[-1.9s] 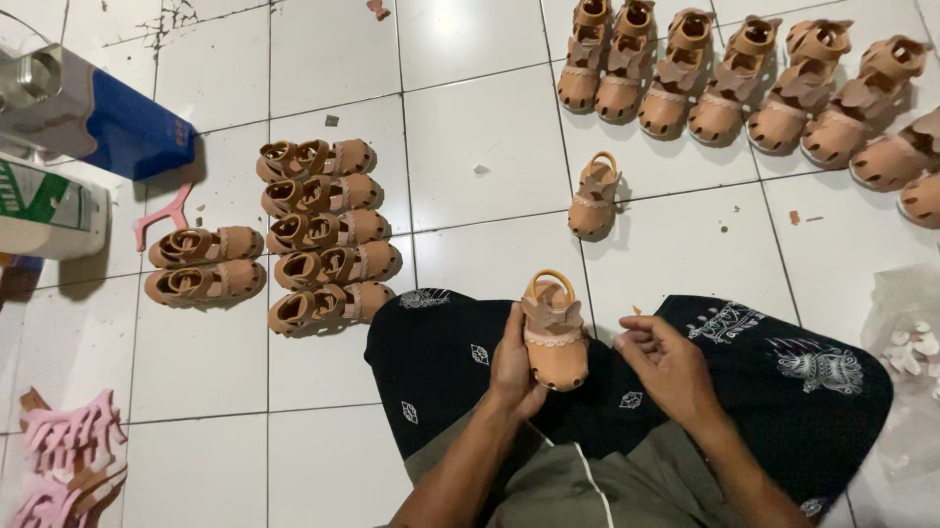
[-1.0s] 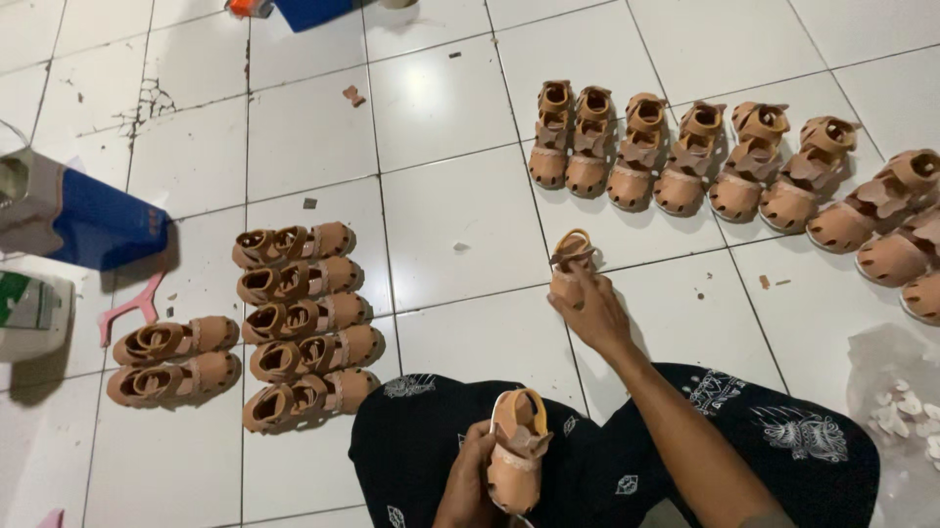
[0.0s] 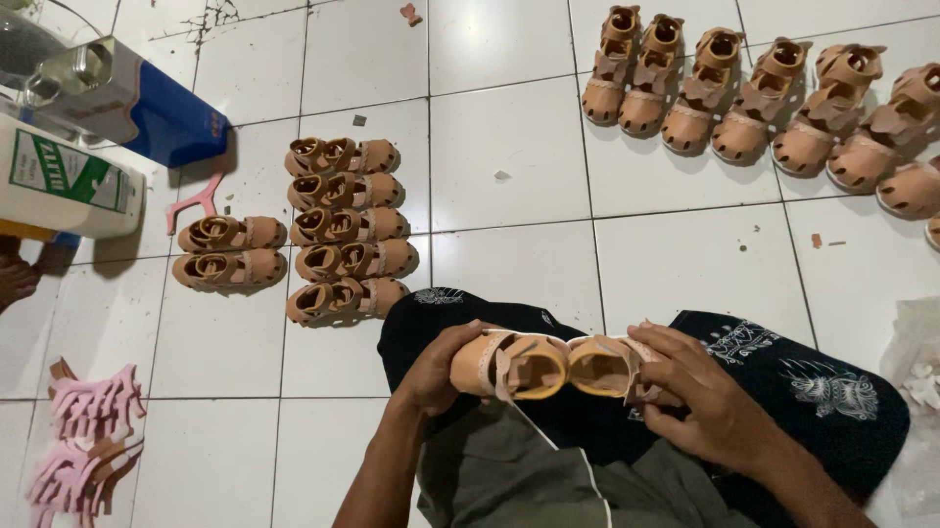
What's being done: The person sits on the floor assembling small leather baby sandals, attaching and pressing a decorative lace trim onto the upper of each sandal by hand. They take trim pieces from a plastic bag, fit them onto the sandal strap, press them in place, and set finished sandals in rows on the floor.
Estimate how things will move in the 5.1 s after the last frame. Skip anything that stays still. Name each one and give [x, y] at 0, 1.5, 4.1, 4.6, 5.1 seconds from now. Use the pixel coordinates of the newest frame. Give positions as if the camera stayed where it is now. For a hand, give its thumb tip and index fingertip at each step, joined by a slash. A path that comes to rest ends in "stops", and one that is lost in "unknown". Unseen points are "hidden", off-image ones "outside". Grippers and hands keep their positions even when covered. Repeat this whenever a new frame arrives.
tan baby sandal: [508, 367] [495, 44] hidden [568, 24] [568, 24]
tan baby sandal: [620, 370] [519, 114] hidden [552, 75] [552, 75]
tan baby sandal: [256, 268] [256, 268] [253, 204] [598, 258] [601, 219]
tan baby sandal: [203, 270] [203, 270] [276, 263] [501, 288] [558, 216]
left hand: [477, 321]/[511, 338] [457, 168]/[489, 170] [246, 235]/[245, 228] [511, 275]/[526, 258] [551, 262]/[542, 213]
right hand: [643, 413]/[635, 378] [522, 99]/[536, 81] [513, 188]/[529, 183] [618, 242]/[610, 229] [589, 250]/[624, 200]

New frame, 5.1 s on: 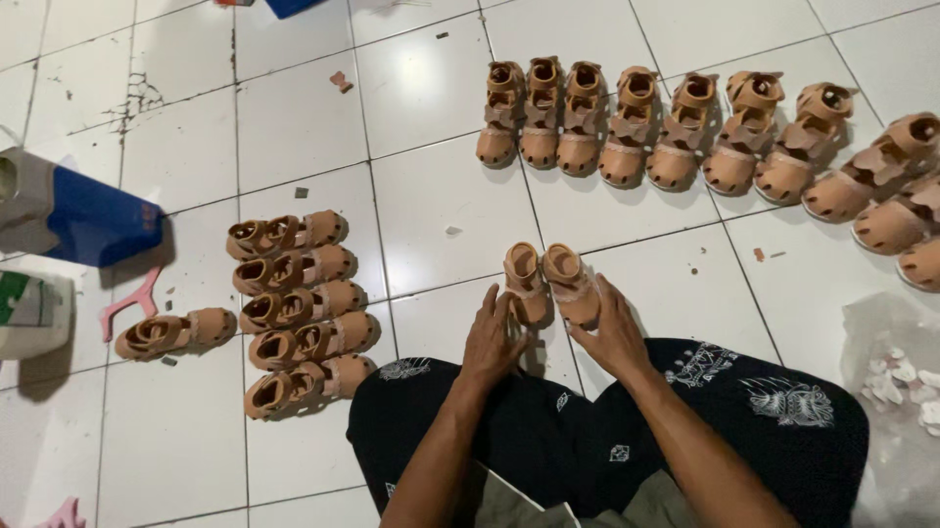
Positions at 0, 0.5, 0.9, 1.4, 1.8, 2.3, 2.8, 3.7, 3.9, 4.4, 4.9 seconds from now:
tan baby sandal: [571, 286] [554, 295] [554, 295] [554, 295] [554, 295] [564, 278] [559, 302] [557, 290] stops
tan baby sandal: [526, 286] [496, 288] [505, 287] stops
tan bow trim piece: hidden hidden hidden hidden hidden hidden outside [567, 322] [565, 308] [562, 293] [559, 292]
left hand: [527, 340]/[510, 290] [508, 335]/[499, 286] [512, 361]/[495, 314] [578, 468]/[578, 453] [570, 418]/[560, 395] [565, 326]/[562, 279] [556, 350]/[561, 309] [561, 326]/[562, 325] [555, 309]/[547, 314] [550, 297]/[543, 295] [547, 295]/[542, 292]
right hand: [566, 326]/[593, 270] [592, 309]/[615, 276] outside [939, 473]/outside [921, 421]/[932, 426] [936, 403]/outside outside [577, 321]/[574, 321] [574, 309]/[580, 312] [577, 291]/[583, 293] [577, 290]/[581, 292]

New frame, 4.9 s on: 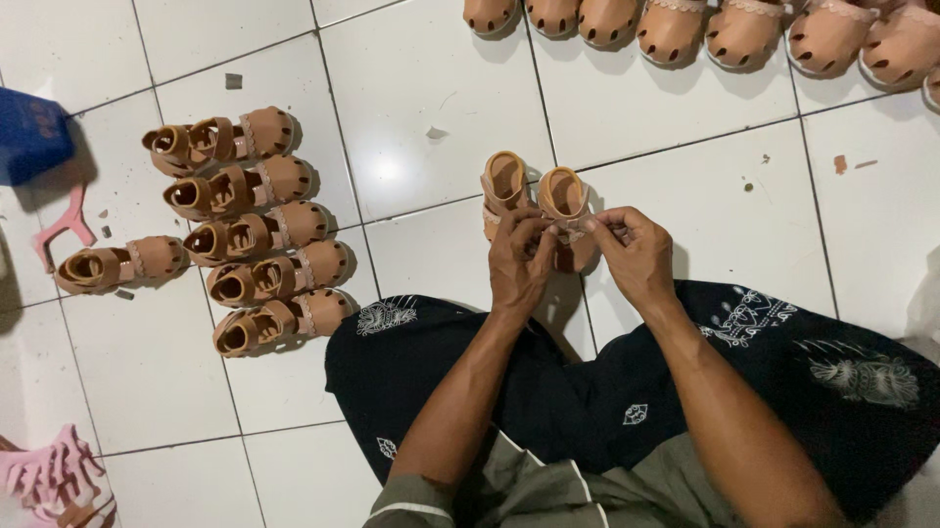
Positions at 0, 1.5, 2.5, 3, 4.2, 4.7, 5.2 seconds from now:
tan baby sandal: [568, 217] [555, 356] [568, 437] [576, 395] [571, 363] [563, 333] [600, 139]
tan bow trim piece: [568, 224] [567, 329] [576, 423] [577, 380] [571, 341] [551, 311] [608, 124]
left hand: [554, 230]/[548, 227] [496, 318]/[589, 323] [527, 405]/[607, 414] [521, 377]/[591, 376] [496, 367]/[586, 361] [499, 350]/[545, 334] [526, 358]/[526, 327]
right hand: [590, 222]/[595, 222] [607, 429]/[618, 367] outside [617, 486]/[606, 457] [614, 474]/[629, 422] [581, 402]/[586, 350] [625, 407]/[619, 377]

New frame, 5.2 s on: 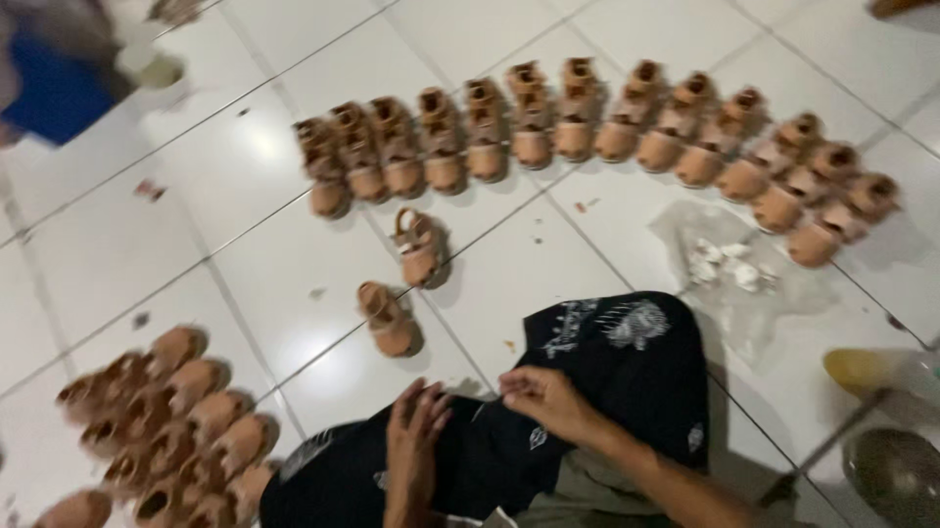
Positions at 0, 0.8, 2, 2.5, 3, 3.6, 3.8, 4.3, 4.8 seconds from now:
tan baby sandal: [388, 318] [397, 310] [422, 311] [411, 305] stops
tan bow trim piece: hidden hidden [691, 239] [436, 327] [420, 316] [426, 326] [428, 324] [417, 312] [415, 311]
left hand: [425, 399]/[423, 382] [431, 342]/[395, 301] [442, 353]/[414, 320] [413, 335]/[408, 328] [398, 318]/[392, 314] [422, 327]/[422, 326] [419, 327]/[417, 321] [405, 320]/[400, 318] [404, 317]/[398, 315]
right hand: [504, 398]/[496, 382] [733, 265]/[738, 252] [689, 251]/[698, 230] [461, 319]/[459, 313] [441, 310]/[442, 300] [441, 325]/[438, 326] [438, 320]/[436, 322] [430, 306]/[434, 302] [428, 304]/[431, 300]

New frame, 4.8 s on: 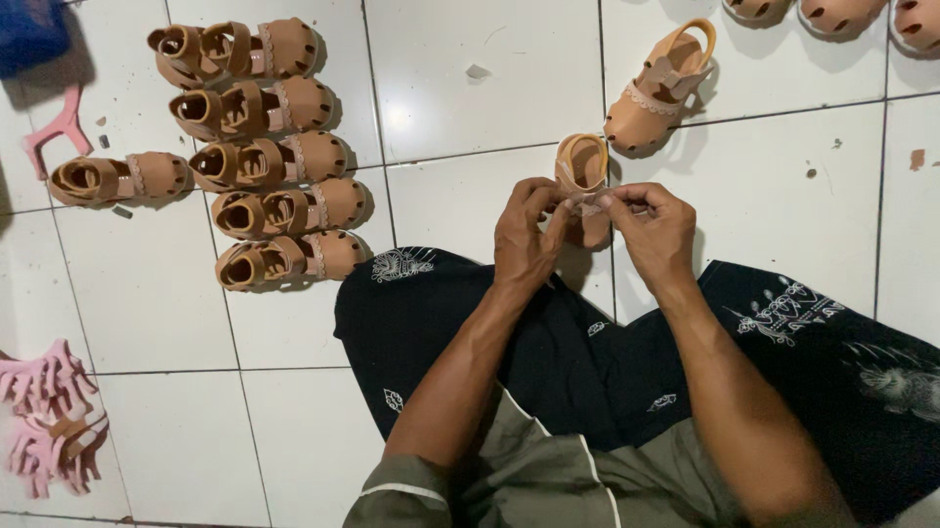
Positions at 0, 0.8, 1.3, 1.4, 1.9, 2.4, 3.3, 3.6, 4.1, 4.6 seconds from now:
tan baby sandal: [585, 188] [583, 186] [570, 272] [569, 299] [587, 391] [589, 405] [594, 404] [589, 385] [597, 378] [590, 362]
tan bow trim piece: [586, 201] [581, 195] [575, 261] [571, 287] [589, 408] [595, 418] [605, 418] [590, 369] [600, 387] [591, 360]
left hand: [570, 205]/[565, 196] [553, 191]/[553, 193] [522, 237]/[578, 232] [516, 265]/[577, 259] [540, 343]/[598, 340] [547, 356]/[599, 360] [547, 416]/[578, 360] [532, 352]/[586, 345] [561, 330]/[605, 334] [556, 311]/[596, 318]
right hand: [606, 199]/[611, 193] [599, 210]/[615, 201] [599, 308]/[607, 276] [622, 353]/[641, 299] [623, 476]/[613, 434] [640, 486]/[621, 441] [618, 438]/[667, 371] [656, 448]/[680, 396] [626, 433]/[620, 402] [616, 385]/[608, 360]

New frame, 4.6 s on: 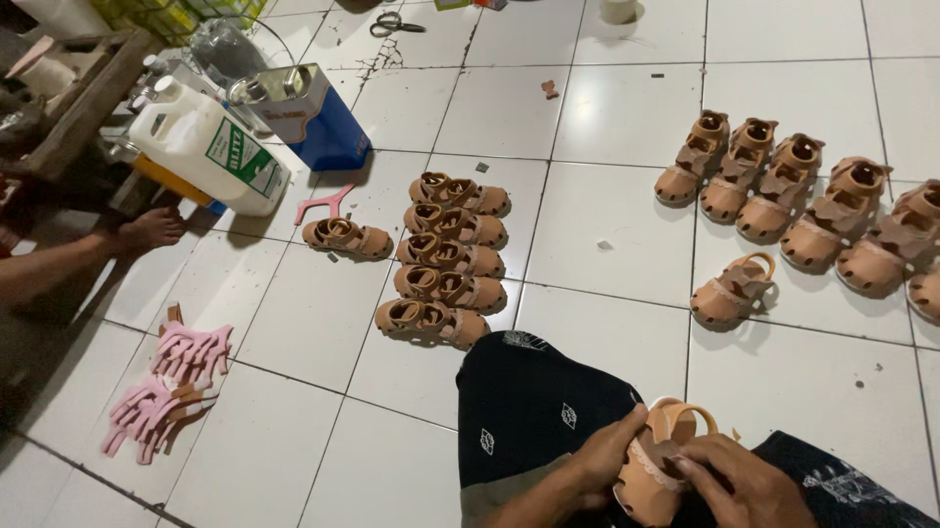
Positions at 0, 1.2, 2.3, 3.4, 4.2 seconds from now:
tan baby sandal: [733, 290] [733, 290] [733, 290] [731, 288] [732, 367]
tan baby sandal: [658, 466] [659, 449] [655, 431] [645, 310] [660, 335]
tan bow trim piece: [743, 282] [743, 282] [743, 282] [742, 279] [745, 374]
tan bow trim piece: [662, 453] [663, 429] [658, 415] [642, 312] [642, 332]
left hand: [638, 408]/[668, 431] [627, 397]/[680, 421] [619, 387]/[673, 404] [647, 349]/[628, 301] [624, 351]/[641, 316]
right hand: [685, 467]/[680, 446] [727, 481]/[739, 450] [773, 481]/[776, 474] [697, 296]/[741, 276] [755, 393]/[761, 349]

